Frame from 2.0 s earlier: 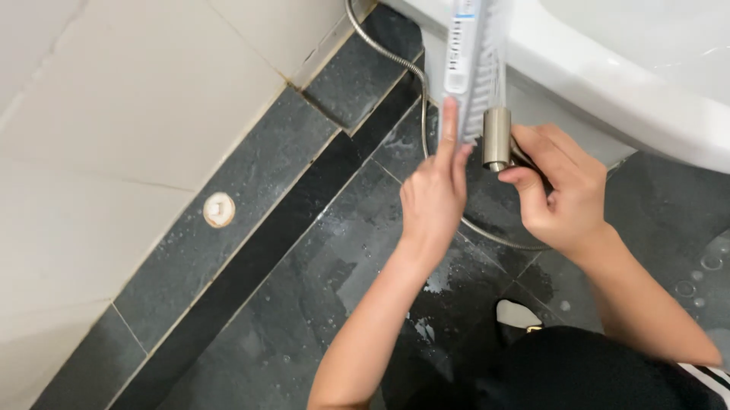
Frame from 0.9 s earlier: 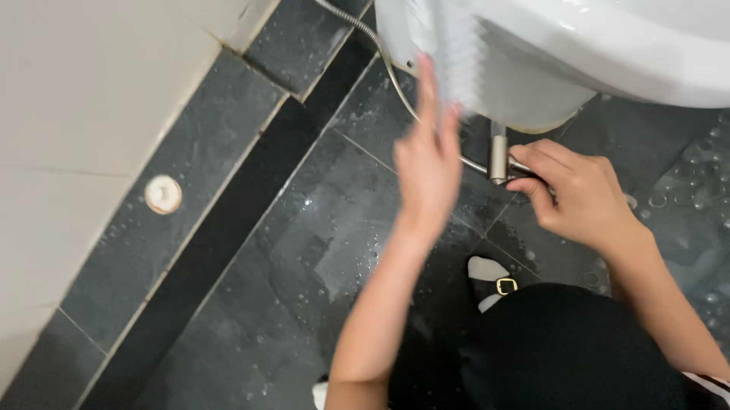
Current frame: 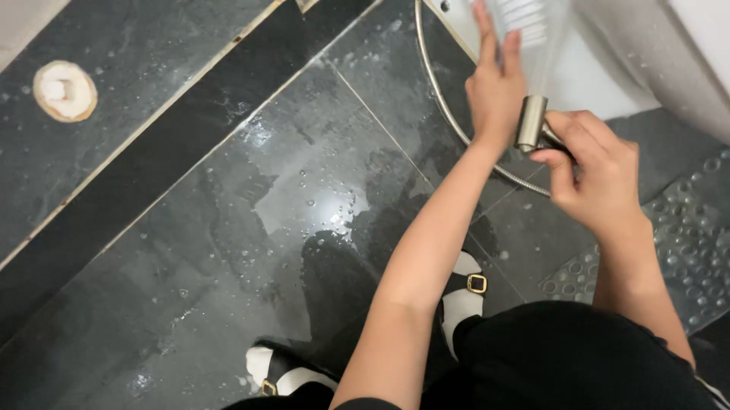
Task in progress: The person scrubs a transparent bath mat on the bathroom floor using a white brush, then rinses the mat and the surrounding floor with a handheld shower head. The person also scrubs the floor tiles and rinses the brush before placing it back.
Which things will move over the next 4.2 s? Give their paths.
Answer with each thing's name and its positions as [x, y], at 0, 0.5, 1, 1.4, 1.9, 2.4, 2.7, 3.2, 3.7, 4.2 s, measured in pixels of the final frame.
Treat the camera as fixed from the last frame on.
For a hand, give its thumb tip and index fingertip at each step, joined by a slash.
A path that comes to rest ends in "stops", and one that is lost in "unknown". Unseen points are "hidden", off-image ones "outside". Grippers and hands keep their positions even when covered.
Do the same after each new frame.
white scrub brush: [510, 23] [448, 47] [492, 107] [518, 141] [378, 107] [289, 113] [272, 161] [151, 252] [66, 370] outside
metal handheld shower sprayer with hose: [537, 128] [479, 133] [496, 152] [509, 160] [420, 174] [316, 185] [280, 226] [151, 324] [107, 384] outside
left hand: [515, 48]/[479, 15] [455, 68]/[428, 41] [486, 151]/[479, 116] [502, 185]/[496, 171] [381, 151]/[368, 121] [278, 173]/[281, 141] [259, 210]/[251, 178] [167, 278]/[143, 258] [114, 363]/[96, 360] outside
right hand: [533, 147]/[542, 127] [488, 153]/[487, 128] [496, 168]/[501, 149] [505, 172]/[512, 155] [428, 185]/[425, 165] [332, 196]/[320, 177] [301, 228]/[282, 214] [169, 334]/[154, 319] [117, 391]/[106, 380] outside

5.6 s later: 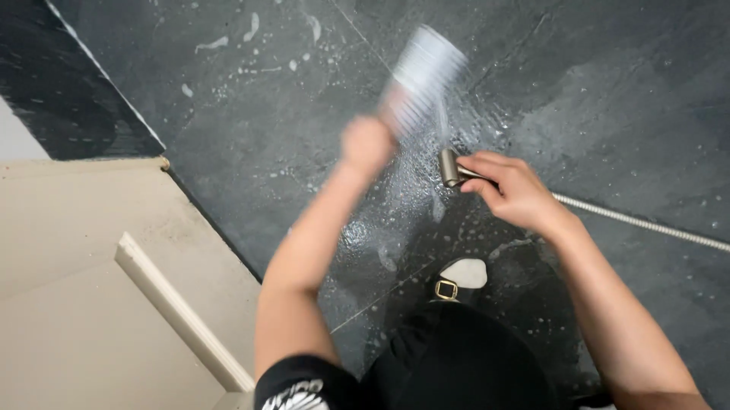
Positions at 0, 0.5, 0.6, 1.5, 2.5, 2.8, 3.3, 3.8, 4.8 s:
white scrub brush: [415, 85] [516, 132] [529, 120] [705, 88] outside outside outside outside outside
metal handheld shower sprayer with hose: [456, 171] [537, 169] [579, 165] [727, 288] outside outside outside outside outside
left hand: [388, 128]/[381, 119] [460, 172]/[480, 137] [472, 163]/[484, 140] [649, 129]/[700, 92] outside outside outside outside outside
right hand: [464, 186]/[460, 161] [537, 186]/[541, 163] [570, 180]/[579, 159] [719, 302]/outside outside outside outside outside outside

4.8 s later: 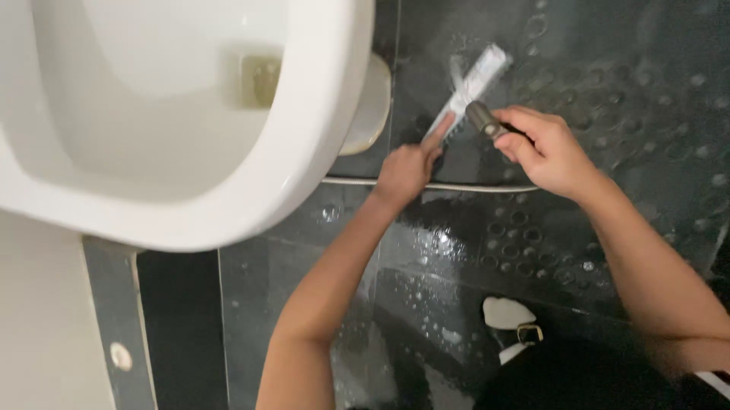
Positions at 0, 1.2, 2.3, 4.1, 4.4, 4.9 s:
white scrub brush: [467, 95] [217, 341] outside [76, 350] outside outside
metal handheld shower sprayer with hose: [487, 122] [224, 347] outside hidden [21, 408] outside
left hand: [432, 147]/[440, 108] [237, 364]/[215, 349] outside [83, 360]/[57, 356] outside outside
right hand: [502, 133]/[494, 116] [233, 358]/[228, 342] outside unknown

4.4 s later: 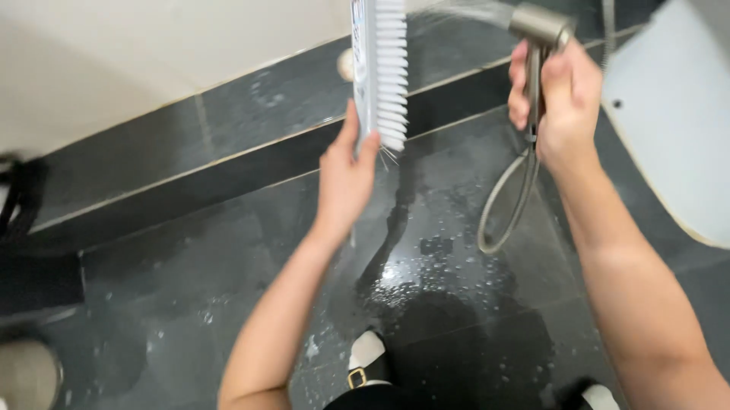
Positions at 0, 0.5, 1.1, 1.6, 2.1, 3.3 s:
white scrub brush: [378, 91] [244, 200] [189, 236] [224, 261] [259, 282] [401, 86]
metal handheld shower sprayer with hose: [537, 51] [283, 114] [149, 165] [215, 232] [236, 316] [548, 81]
left hand: [375, 134]/[351, 101] [261, 238]/[241, 220] [213, 264]/[201, 254] [241, 282]/[233, 274] [278, 294]/[283, 290] [396, 120]/[374, 96]
right hand: [565, 56]/[525, 64] [292, 118]/[285, 124] [152, 162]/[161, 174] [209, 235]/[223, 242] [248, 311]/[251, 319] [552, 60]/[500, 50]

